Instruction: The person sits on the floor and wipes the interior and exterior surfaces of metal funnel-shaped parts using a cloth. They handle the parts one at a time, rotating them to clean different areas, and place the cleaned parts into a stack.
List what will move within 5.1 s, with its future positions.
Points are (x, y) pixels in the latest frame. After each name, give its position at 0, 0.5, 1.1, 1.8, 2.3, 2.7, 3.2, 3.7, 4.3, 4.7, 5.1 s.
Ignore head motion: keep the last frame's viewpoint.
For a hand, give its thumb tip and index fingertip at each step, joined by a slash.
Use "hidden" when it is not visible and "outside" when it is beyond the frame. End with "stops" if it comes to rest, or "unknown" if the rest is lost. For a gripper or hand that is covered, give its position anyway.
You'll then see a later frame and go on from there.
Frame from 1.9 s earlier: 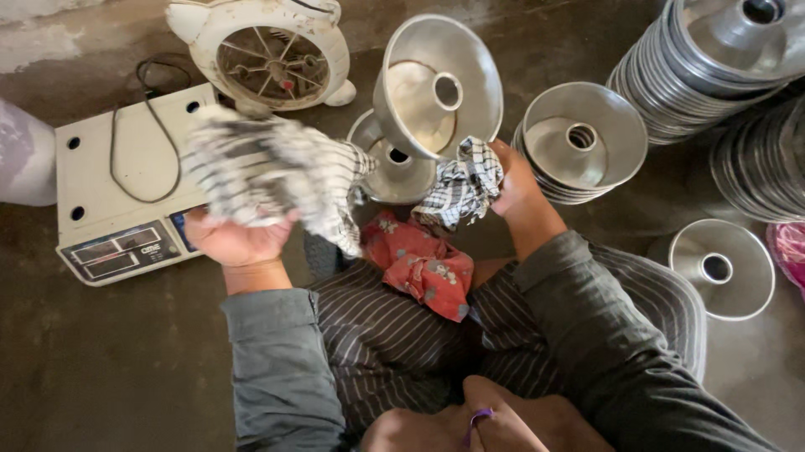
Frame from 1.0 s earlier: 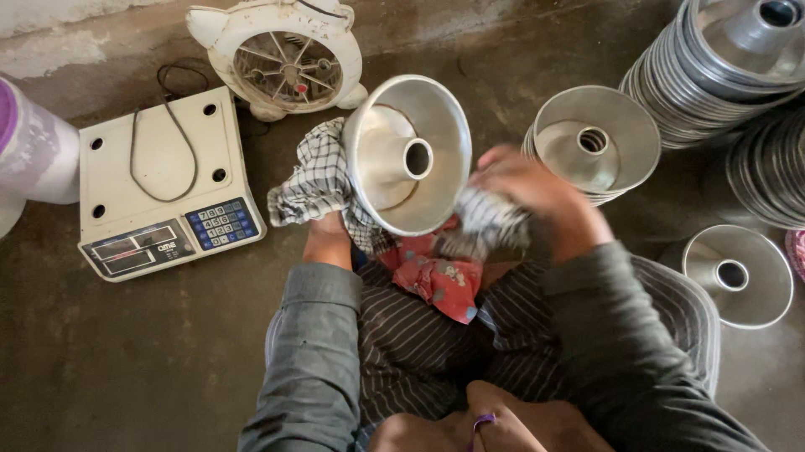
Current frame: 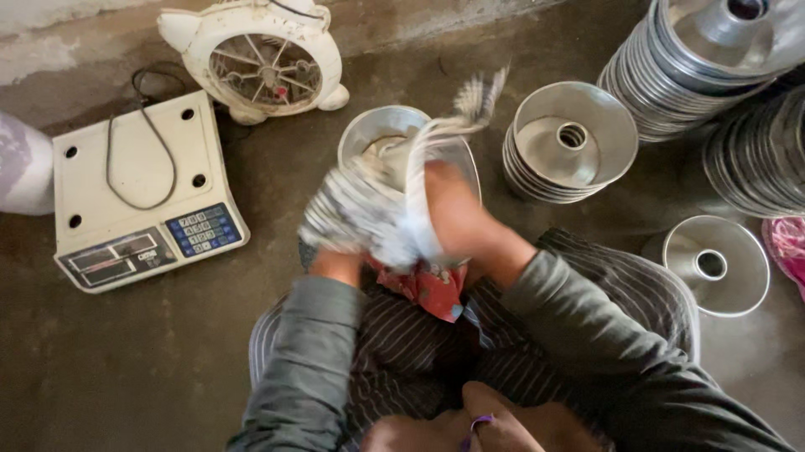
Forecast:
metal tube cake pan: hidden hidden (428, 212) (444, 211) (436, 215) hidden hidden hidden (384, 155) (605, 98) (570, 135)
dark checkered rag: (468, 110) (483, 116) (428, 183) hidden hidden (475, 133) (489, 132) (449, 124) (414, 229) (674, 171) (554, 132)
right hand: (410, 218)/(400, 190) (416, 225)/(408, 191) (410, 236)/(405, 207) (436, 163)/(420, 165) (430, 178)/(423, 165) (409, 203)/(410, 175) (424, 174)/(413, 165) (414, 202)/(397, 181) (403, 234)/(408, 206) (566, 163)/(569, 139) (540, 122)/(561, 133)

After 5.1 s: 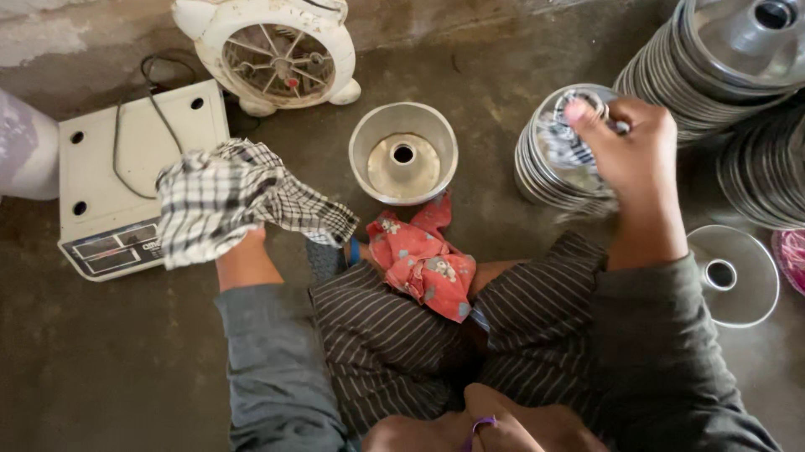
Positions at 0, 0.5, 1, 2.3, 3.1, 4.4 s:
metal tube cake pan: (402, 153) (402, 153) (403, 147) (408, 128) (410, 132) (452, 193)
white checkered cloth: (241, 198) (334, 180) (356, 185) (274, 176) (283, 177) (362, 199)
dark checkered rag: (576, 136) (467, 197) (464, 201) (486, 158) (465, 187) (418, 228)
left hand: (247, 169)/(236, 152) (340, 177)/(326, 169) (350, 176)/(340, 174) (302, 172)/(282, 158) (265, 133)/(277, 112) (372, 164)/(395, 137)
right hand: (563, 124)/(583, 137) (453, 177)/(464, 159) (446, 172)/(461, 167) (447, 178)/(467, 171) (449, 175)/(459, 165) (420, 229)/(410, 205)

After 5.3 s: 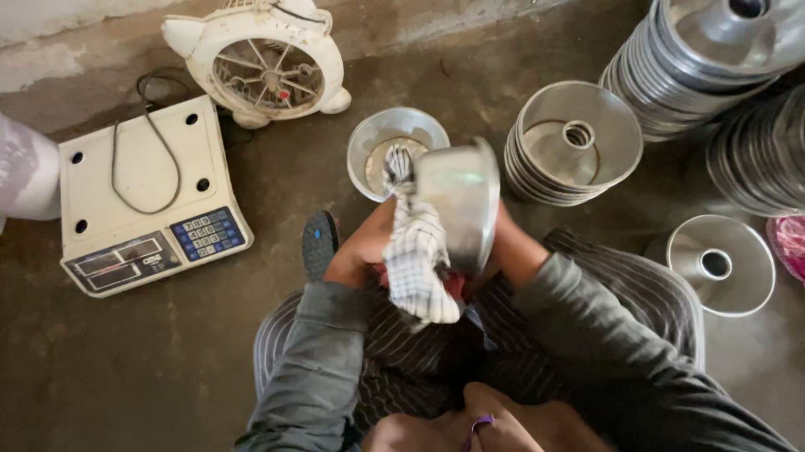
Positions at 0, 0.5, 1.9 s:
metal tube cake pan: (454, 206) (457, 207) (429, 212)
white checkered cloth: (415, 249) (408, 260) (371, 232)
left hand: (401, 206)/(424, 189) (401, 218)/(424, 203) (377, 221)/(387, 203)
right hand: (426, 200)/(418, 182) (421, 184)/(417, 163) (419, 180)/(411, 168)

